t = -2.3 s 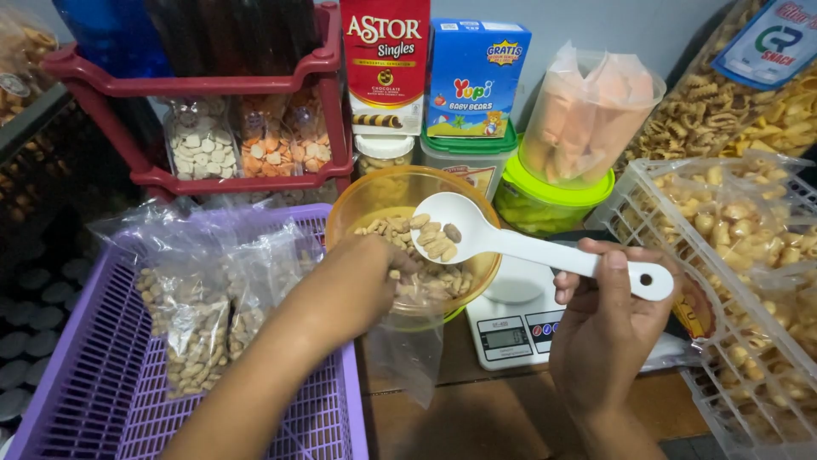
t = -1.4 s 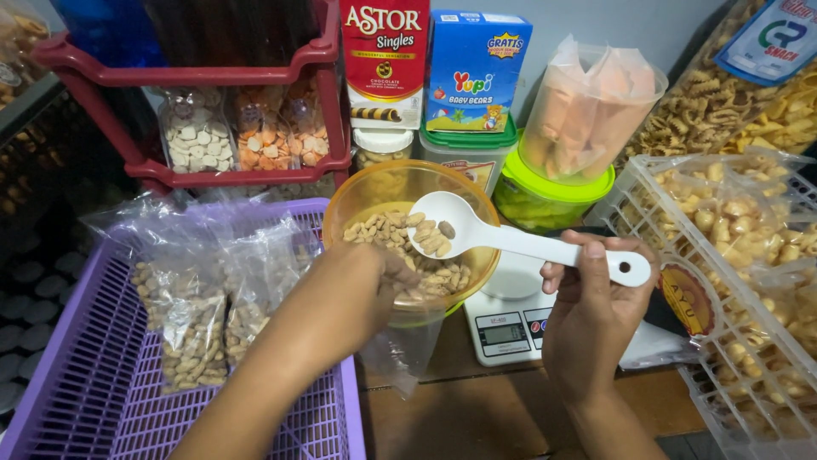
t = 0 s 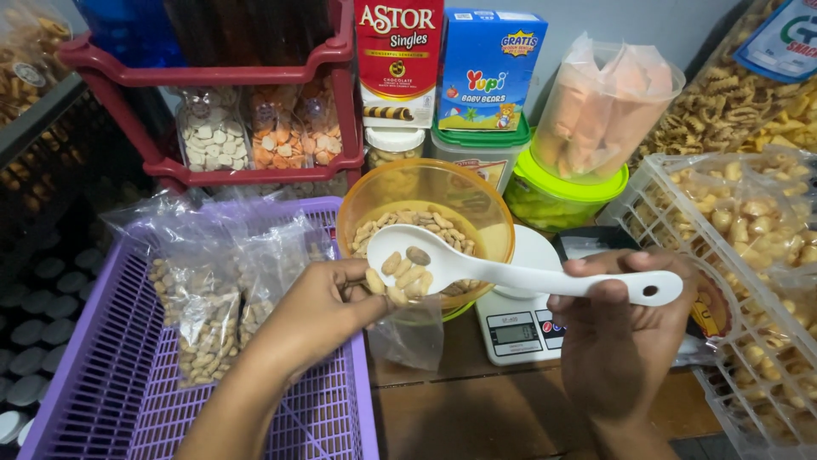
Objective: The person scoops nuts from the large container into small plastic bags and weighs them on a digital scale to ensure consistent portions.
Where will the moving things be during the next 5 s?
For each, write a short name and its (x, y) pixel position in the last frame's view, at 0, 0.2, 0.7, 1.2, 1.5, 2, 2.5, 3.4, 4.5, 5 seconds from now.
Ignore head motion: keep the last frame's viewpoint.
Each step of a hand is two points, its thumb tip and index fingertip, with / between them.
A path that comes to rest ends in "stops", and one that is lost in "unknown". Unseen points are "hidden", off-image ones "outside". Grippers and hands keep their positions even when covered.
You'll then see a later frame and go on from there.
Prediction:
white plastic spoon: (511, 275) (505, 282) (506, 295) (504, 241) (495, 262) (507, 255) (510, 245) (514, 264) (516, 289) (524, 291)
small clear plastic bag for nuts: (408, 330) (409, 325) (402, 322) (392, 335) (388, 333) (395, 345) (402, 339) (406, 348) (400, 342) (399, 338)
left hand: (397, 301)/(406, 288) (393, 300)/(394, 302) (382, 298)/(394, 290) (367, 299)/(400, 287) (359, 296)/(392, 280) (362, 305)/(399, 290) (382, 299)/(404, 281) (395, 294)/(395, 273) (378, 292)/(389, 268) (374, 290)/(394, 266)
right hand: (614, 283)/(635, 268) (611, 298)/(639, 280) (611, 328)/(641, 301) (548, 246)/(559, 237) (523, 256)/(530, 248) (564, 235)/(578, 231) (589, 234)/(601, 234) (624, 270)/(640, 263) (628, 305)/(657, 293) (630, 330)/(673, 313)

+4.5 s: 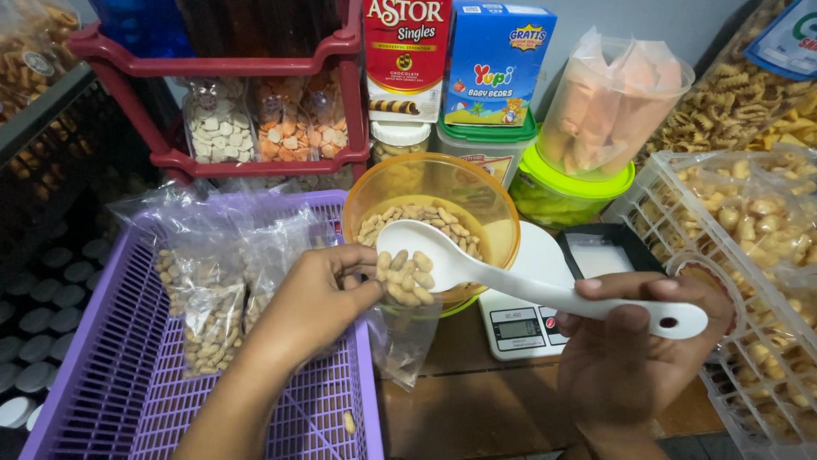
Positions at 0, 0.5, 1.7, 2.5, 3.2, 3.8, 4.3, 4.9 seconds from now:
white plastic spoon: (523, 287) (532, 289) (494, 253) (501, 254) (522, 255) (528, 250) (536, 270) (533, 299)
left hand: (383, 288)/(394, 264) (380, 286)/(400, 262) (378, 299)/(415, 290) (389, 298)/(417, 290) (388, 301)/(418, 287) (392, 299)/(420, 282) (400, 298)/(416, 287) (391, 293)/(406, 272)
right hand: (639, 305)/(668, 294) (640, 331)/(685, 314) (555, 234)/(564, 230) (563, 230)/(576, 227) (592, 232)/(609, 232) (610, 233)/(626, 232) (657, 273)/(681, 269) (638, 339)/(685, 327)

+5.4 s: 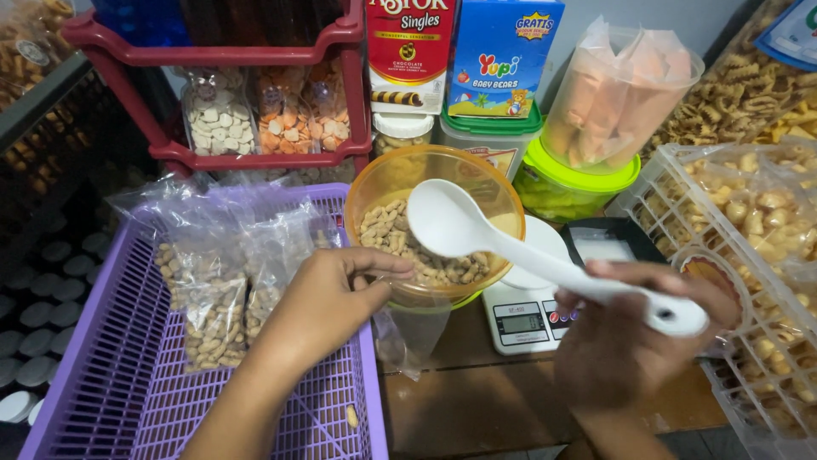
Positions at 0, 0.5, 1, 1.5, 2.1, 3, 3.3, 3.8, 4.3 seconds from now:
white plastic spoon: (539, 263) (512, 266) (520, 245) (528, 241) (528, 262) (522, 254) (500, 259) (509, 254) (521, 238)
left hand: (390, 284)/(416, 269) (383, 295)/(413, 278) (383, 292)/(414, 276) (379, 295)/(405, 278) (385, 287)/(405, 285) (384, 290)/(412, 267) (380, 293)/(403, 285) (382, 293)/(409, 292) (388, 293)/(416, 284)
right hand: (620, 285)/(676, 289) (558, 246)/(564, 237) (597, 229)/(608, 221) (621, 231)/(634, 227) (646, 267)/(664, 260) (580, 263)/(611, 261) (544, 249)/(552, 242) (576, 223)/(591, 214) (600, 222)/(612, 223)

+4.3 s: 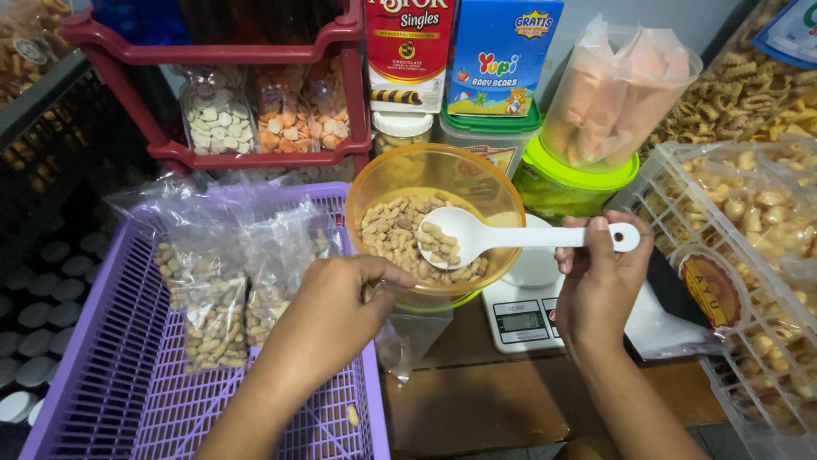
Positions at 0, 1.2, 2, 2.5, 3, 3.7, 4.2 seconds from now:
white plastic spoon: (521, 236) (529, 239) (531, 273) (526, 285) (497, 263) (519, 236) (527, 257)
left hand: (388, 291)/(416, 282) (396, 287)/(419, 274) (393, 285)/(407, 271) (389, 283)/(413, 265) (385, 298)/(414, 280) (381, 295)/(409, 272) (380, 286)/(405, 271)
right hand: (600, 220)/(612, 221) (616, 226)/(633, 227) (652, 299)/(677, 287) (635, 327)/(674, 322) (529, 250)/(532, 243) (607, 228)/(621, 224) (644, 257)/(663, 254)

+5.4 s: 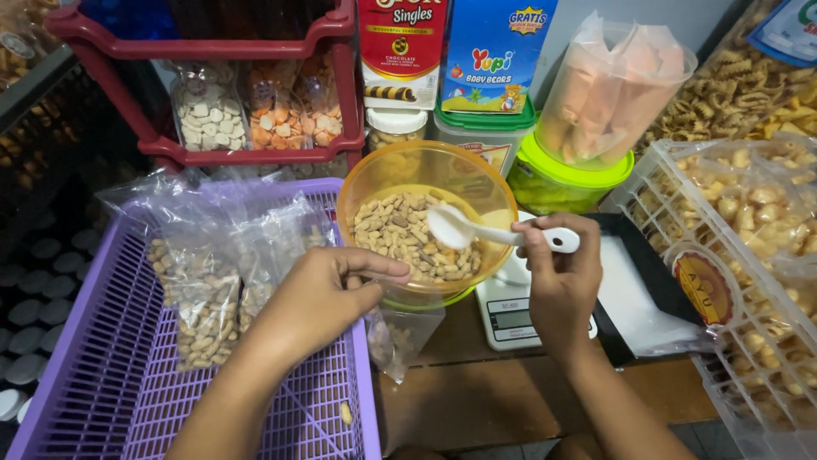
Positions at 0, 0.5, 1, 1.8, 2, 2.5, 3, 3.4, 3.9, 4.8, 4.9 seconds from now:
white plastic spoon: (499, 235) (504, 239) (523, 231) (526, 259) (525, 278) (504, 232) (482, 241) stops
small clear plastic bag for nuts: (402, 332) (400, 331) (402, 330) (403, 333) (404, 332) (405, 328) (433, 305) (437, 317) (481, 265) (577, 268) (558, 284)
left hand: (375, 297)/(406, 273) (370, 298)/(400, 277) (376, 296)/(409, 274) (377, 286)/(404, 272) (379, 284)/(402, 269) (382, 281)/(409, 262) (398, 279)/(428, 249) (415, 253)/(383, 178) (481, 346)/(479, 298) (505, 377)/(507, 339) (521, 378)/(513, 318)
right hand: (534, 227)/(545, 223) (577, 222)/(590, 214) (601, 222)/(620, 217) (649, 271)/(669, 267) (646, 311)/(680, 294) (565, 228)/(589, 222) (431, 364)/(468, 273) (470, 301)/(459, 301) (527, 270)/(511, 234) (589, 253)/(574, 255) (562, 266)/(554, 264)

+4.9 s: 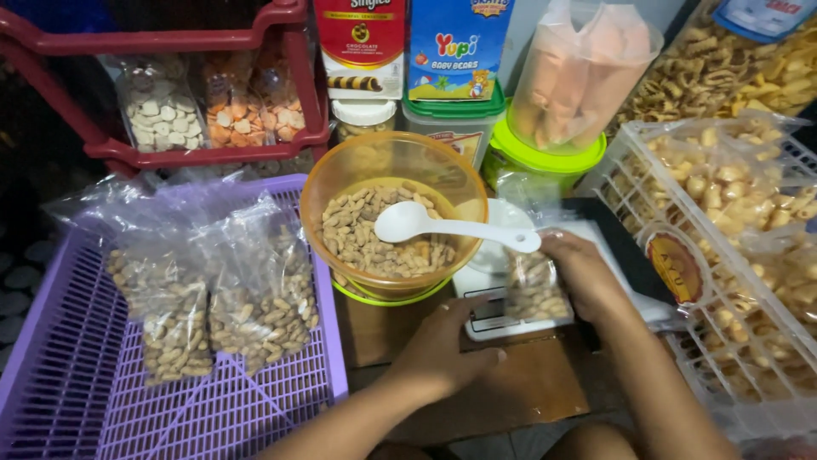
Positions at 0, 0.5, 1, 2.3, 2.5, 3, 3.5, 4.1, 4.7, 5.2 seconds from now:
small clear plastic bag for nuts: (534, 262) (484, 287) (480, 291) (485, 284) (501, 257) (511, 222) (509, 220) (509, 220) (509, 220) (534, 187)
left hand: (499, 355)/(491, 297) (507, 318)/(489, 284) (488, 317)/(470, 299) (501, 311)/(481, 292) (495, 310)/(479, 281) (476, 322)/(471, 293) (468, 327)/(472, 306) (466, 324)/(472, 307) (469, 321)/(474, 305) (487, 326)/(506, 312)
right hand: (537, 244)/(529, 243) (531, 244)/(527, 243) (522, 293)/(523, 275) (479, 271)/(474, 272) (510, 231)/(507, 229) (523, 204)/(522, 208) (541, 204)/(547, 198) (558, 216)/(558, 210) (548, 208)/(551, 218) (559, 190)/(556, 202)

